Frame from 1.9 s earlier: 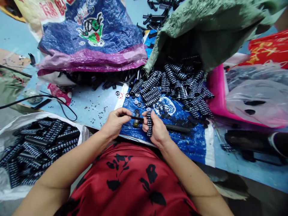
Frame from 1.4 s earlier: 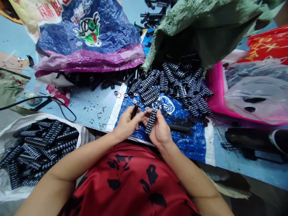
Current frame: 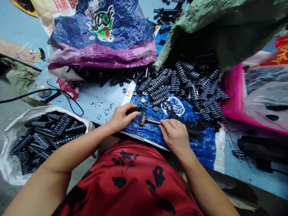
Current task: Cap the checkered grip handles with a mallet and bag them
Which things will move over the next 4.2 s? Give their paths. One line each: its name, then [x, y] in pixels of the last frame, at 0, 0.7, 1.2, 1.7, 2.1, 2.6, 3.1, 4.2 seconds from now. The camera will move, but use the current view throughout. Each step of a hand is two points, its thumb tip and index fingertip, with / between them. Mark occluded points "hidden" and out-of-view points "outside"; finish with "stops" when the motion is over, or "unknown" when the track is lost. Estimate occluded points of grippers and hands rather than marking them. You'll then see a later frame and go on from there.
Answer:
small mallet with yellow tip: [161, 124] [148, 131] [156, 128] [160, 129] stops
checkered grip handle: [132, 112] [132, 111] [111, 114] hidden hidden hidden hidden hidden
checkered grip handle: hidden hidden hidden hidden [162, 97] [180, 104] [181, 117] [149, 121]
black plastic cap strip: hidden hidden hidden hidden hidden [121, 80] [121, 107] [142, 111]
left hand: [140, 114]/[139, 110] [137, 116]/[130, 111] [114, 121]/[107, 118] [101, 116]/[100, 114] [120, 81]/[118, 79] [120, 79]/[119, 79] [128, 97]/[121, 99] [145, 109]/[146, 118]
right hand: [159, 126]/[160, 119] [147, 130]/[144, 123] [153, 125]/[154, 120] [169, 92]/[167, 92] [176, 95]/[171, 92] [184, 115]/[186, 108] [201, 102]/[179, 107] [142, 133]/[160, 110]

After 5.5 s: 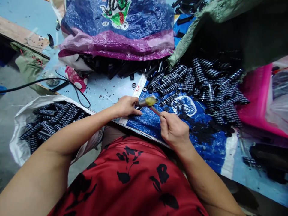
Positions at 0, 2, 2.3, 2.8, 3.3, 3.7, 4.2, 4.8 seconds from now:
small mallet with yellow tip: [160, 114] [188, 136] [188, 136] [188, 136] [188, 136] [164, 129] [160, 116] [167, 124]
checkered grip handle: hidden [168, 123] [164, 122] [154, 118] [155, 121] [139, 104] [140, 106] [104, 118]
black plastic cap strip: hidden [129, 104] [140, 109] [146, 113] [155, 113] hidden hidden hidden
left hand: [141, 114]/[136, 109] [135, 106]/[131, 103] [148, 110]/[148, 113] [160, 118]/[152, 117] [161, 114]/[159, 114] [147, 109]/[145, 104] [142, 115]/[138, 109] [106, 125]/[102, 122]
right hand: [161, 120]/[159, 115] [169, 108]/[162, 116] [171, 109]/[159, 111] [147, 134]/[167, 107] [148, 132]/[167, 114] [157, 129]/[160, 121] [160, 118]/[158, 115] [165, 126]/[166, 121]

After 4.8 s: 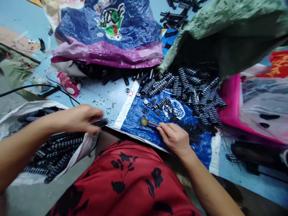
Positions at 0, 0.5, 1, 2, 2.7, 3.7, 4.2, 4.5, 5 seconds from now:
small mallet with yellow tip: [160, 127] [166, 125] [166, 125] [166, 125] [166, 125] [154, 118] [150, 130] [165, 127] [172, 130]
checkered grip handle: hidden hidden [167, 108] [159, 117] [151, 122] [133, 110] [130, 107] [67, 133] hidden
black plastic cap strip: hidden hidden [119, 84] [149, 118] [150, 115] hidden hidden hidden hidden
left hand: [101, 130]/[97, 127] [115, 102]/[110, 103] [118, 88]/[117, 87] [161, 124]/[155, 120] [153, 114]/[151, 117] [137, 116]/[133, 111] [128, 114]/[125, 110] unknown
right hand: [159, 128]/[159, 124] [159, 88]/[157, 88] [162, 111]/[165, 105] [166, 108]/[151, 108] [143, 132]/[162, 113] [156, 120]/[154, 119] [150, 132]/[150, 128] [161, 122]/[164, 117] [168, 86]/[166, 86]

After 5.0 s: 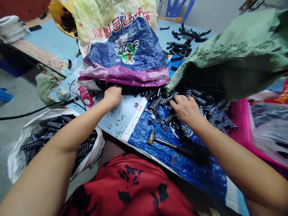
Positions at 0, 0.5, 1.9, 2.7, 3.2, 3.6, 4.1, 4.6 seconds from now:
small mallet with yellow tip: [176, 148] [176, 148] [176, 148] [174, 145] [162, 137] [152, 144] [172, 136] [190, 146]
checkered grip handle: hidden [176, 124] [160, 137] [149, 128] [140, 125] [142, 126] [129, 129] hidden
black plastic cap strip: hidden [116, 102] [153, 130] hidden hidden hidden hidden hidden
left hand: [121, 96]/[119, 93] [118, 105]/[114, 104] [161, 132]/[155, 138] [154, 132]/[150, 129] [144, 133]/[138, 127] [143, 132]/[138, 126] [126, 135]/[123, 132] [107, 133]/[107, 128]
right hand: [176, 104]/[174, 104] [171, 126]/[175, 121] [153, 150]/[174, 129] [159, 149]/[169, 134] [163, 139]/[162, 134] [151, 146]/[151, 142] [171, 138]/[172, 134] [178, 101]/[175, 99]

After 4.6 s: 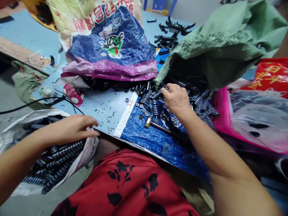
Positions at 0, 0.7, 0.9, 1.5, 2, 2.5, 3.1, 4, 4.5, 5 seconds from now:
small mallet with yellow tip: [169, 131] [169, 131] [169, 131] [169, 131] [169, 131] [169, 131] [164, 130] [158, 134] [166, 139] [166, 139]
checkered grip handle: hidden [172, 126] [163, 130] [154, 128] [150, 134] [150, 132] [132, 120] [116, 123] hidden hidden
black plastic cap strip: hidden [115, 98] [116, 113] [147, 124] [147, 124] [149, 123] hidden hidden hidden hidden
left hand: [97, 132]/[97, 127] [113, 99]/[114, 98] [121, 109]/[116, 108] [159, 132]/[152, 131] [154, 127]/[149, 131] [155, 128]/[152, 126] [133, 124]/[130, 121] [117, 129]/[110, 125] unknown
right hand: [165, 95]/[163, 93] [181, 120]/[173, 119] [170, 118]/[157, 120] [155, 136]/[162, 114] [144, 147]/[160, 123] [143, 143]/[158, 124] [165, 132]/[165, 128] [156, 137]/[156, 132] [147, 99]/[145, 99] [155, 117]/[152, 110]

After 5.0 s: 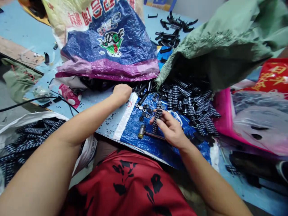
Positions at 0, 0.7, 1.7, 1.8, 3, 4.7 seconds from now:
small mallet with yellow tip: [162, 137] [162, 137] [162, 137] [162, 137] [158, 135] [153, 134]
checkered grip handle: [157, 121] [159, 134] [161, 133] [160, 127] [135, 122] hidden
black plastic cap strip: hidden [107, 98] [151, 128] [152, 127] hidden hidden
right hand: [157, 120]/[153, 112] [164, 124]/[153, 127] [173, 123]/[160, 121] [168, 124]/[157, 117] [155, 140]/[158, 131] [150, 135]/[151, 131]

